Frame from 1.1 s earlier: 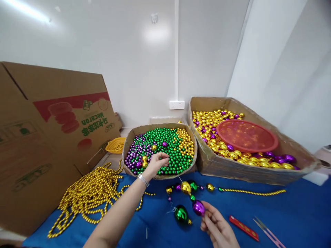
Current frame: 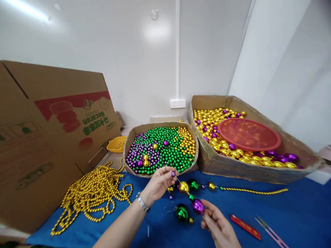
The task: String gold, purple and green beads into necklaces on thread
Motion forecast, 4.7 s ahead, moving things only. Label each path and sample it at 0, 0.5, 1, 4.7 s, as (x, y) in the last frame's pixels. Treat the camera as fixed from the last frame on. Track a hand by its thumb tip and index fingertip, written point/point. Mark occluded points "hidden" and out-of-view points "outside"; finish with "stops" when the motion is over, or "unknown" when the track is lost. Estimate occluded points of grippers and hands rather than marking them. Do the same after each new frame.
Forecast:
long beading needle: (178, 180) (178, 181) hidden (183, 205)
large gold bead: (184, 187) (184, 188) (194, 201) (162, 215)
large purple bead: (198, 207) (198, 208) (203, 213) (149, 206)
small purple bead: (173, 174) (174, 175) hidden (172, 211)
left hand: (173, 172)/(175, 170) (174, 173)/(176, 171) (194, 191)/(193, 192) (105, 185)/(111, 177)
right hand: (206, 212)/(202, 201) (207, 213)/(202, 202) (207, 214)/(204, 208) (197, 230)/(189, 218)

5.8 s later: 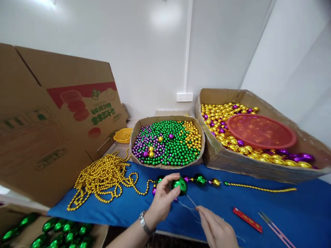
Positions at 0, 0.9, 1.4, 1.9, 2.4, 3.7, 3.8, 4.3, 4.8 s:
long beading needle: (191, 200) (187, 184) (190, 180) (193, 177) (196, 173) (204, 182) (204, 180) (203, 180) (190, 183)
large green bead: (179, 187) (197, 196) (201, 194) (205, 191) (209, 188) (209, 204) stops
large purple bead: (145, 154) (145, 154) (145, 154) (145, 154) (145, 154) (147, 150) (147, 150) (151, 153) (178, 165)
left hand: (179, 187)/(178, 176) (177, 165)/(179, 160) (192, 145)/(190, 142) (195, 144)/(196, 145) (190, 160)/(193, 161) (157, 149)/(156, 148) (148, 150)/(148, 148) (153, 156)/(153, 151) (176, 164)/(179, 160)

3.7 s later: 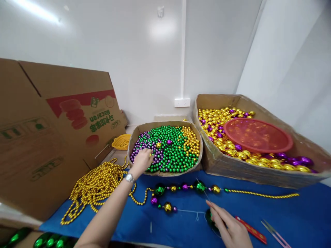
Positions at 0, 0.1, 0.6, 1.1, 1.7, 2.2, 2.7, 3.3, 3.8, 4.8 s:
long beading needle: (203, 190) (204, 188) (202, 188) (189, 192) (208, 187) (216, 183) (219, 187) (220, 186) (266, 229) (197, 214)
large green bead: (210, 217) (210, 217) (210, 217) (210, 217) (210, 217) (210, 217) (210, 217) (203, 211) hidden hidden
large purple bead: (145, 157) (145, 157) (149, 160) (175, 173) (180, 180) (185, 195) outside (201, 232) (197, 219) (179, 193)
left hand: (155, 156)/(155, 155) (147, 157)/(147, 155) (151, 163)/(151, 157) (173, 172)/(177, 167) (179, 175)/(182, 173) (190, 197)/(191, 192) outside outside/(225, 240) (208, 230)/(206, 217) (178, 189)/(180, 184)
right hand: (213, 213)/(206, 203) (213, 213)/(206, 202) (210, 214)/(204, 202) (206, 219)/(197, 205) (219, 214)/(211, 203) (227, 211)/(219, 200) (227, 216)/(220, 201) (231, 216)/(222, 202) (274, 221)/(261, 202) (217, 242)/(204, 227)

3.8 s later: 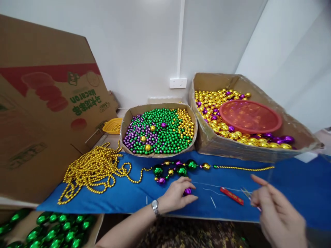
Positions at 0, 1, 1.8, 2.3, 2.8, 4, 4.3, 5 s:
long beading needle: (249, 196) (189, 188) (189, 189) (189, 170) (191, 168) (187, 165) (187, 166) (180, 164)
large purple bead: (188, 192) (173, 172) (179, 178) (200, 184) (200, 181) (196, 178) (195, 179) (192, 180)
small green bead: hidden hidden hidden hidden hidden (179, 152) (180, 153) (187, 175)
left hand: (197, 200)/(196, 189) (172, 168)/(173, 164) (184, 182)/(181, 170) (180, 138)/(182, 136) (182, 138)/(184, 139) (179, 150)/(181, 149) (180, 152)/(180, 151) (158, 146)/(157, 143)
right hand: (258, 190)/(247, 175) (205, 208)/(194, 197) (200, 203)/(191, 194) (207, 198)/(199, 188) (209, 196)/(200, 187) (204, 191)/(198, 182) (204, 190)/(196, 183) (199, 193)/(192, 185)

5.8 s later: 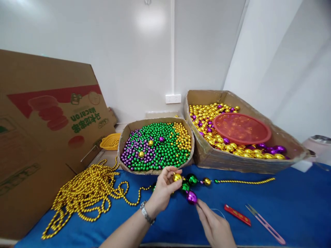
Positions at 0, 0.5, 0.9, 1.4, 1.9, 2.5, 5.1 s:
long beading needle: (187, 192) (189, 193) (189, 193) (187, 177) (179, 178) (174, 179) hidden
large purple bead: (191, 198) (195, 199) (195, 200) (199, 201) (195, 203) (192, 202) (204, 206)
small green bead: hidden hidden hidden (194, 194) (190, 194) (186, 194) hidden
large gold bead: (177, 178) (177, 178) (182, 183) (191, 185) (184, 187) (179, 186) hidden
small purple bead: hidden hidden hidden hidden hidden (170, 173) (197, 228)
left hand: (182, 181)/(176, 170) (182, 180)/(175, 170) (189, 191)/(181, 173) (146, 160)/(149, 161) (153, 160)/(155, 158) (169, 171)/(172, 170) (73, 205)/(76, 198)
right hand: (201, 210)/(194, 201) (206, 213)/(197, 206) (200, 209)/(197, 206) (202, 205)/(200, 209) (200, 209)/(197, 212) (199, 211)/(196, 211) unknown

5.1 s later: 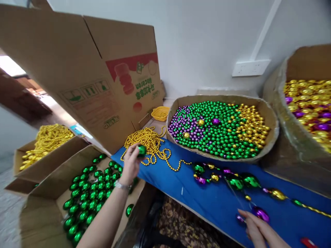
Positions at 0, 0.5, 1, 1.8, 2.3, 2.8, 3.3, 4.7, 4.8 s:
long beading needle: hidden (235, 198) (234, 197) (239, 206) (233, 180) (243, 181) (251, 173) (239, 177) (240, 176)
large gold bead: hidden hidden hidden hidden (261, 228) (266, 228) (269, 229) hidden hidden
small purple bead: (241, 219) (241, 219) (241, 219) (246, 226) (250, 231) (252, 231) (257, 234) hidden hidden
large green bead: (141, 151) (213, 172) (213, 176) (225, 188) (251, 203) (262, 204) (270, 200) (249, 212) (248, 212)
left hand: (136, 149)/(137, 145) (212, 168)/(214, 158) (218, 189)/(222, 167) (231, 206)/(226, 172) (230, 143)/(232, 143) (244, 147)/(245, 148) (251, 156)/(251, 155) (211, 122)/(212, 120) (212, 119)/(212, 113)

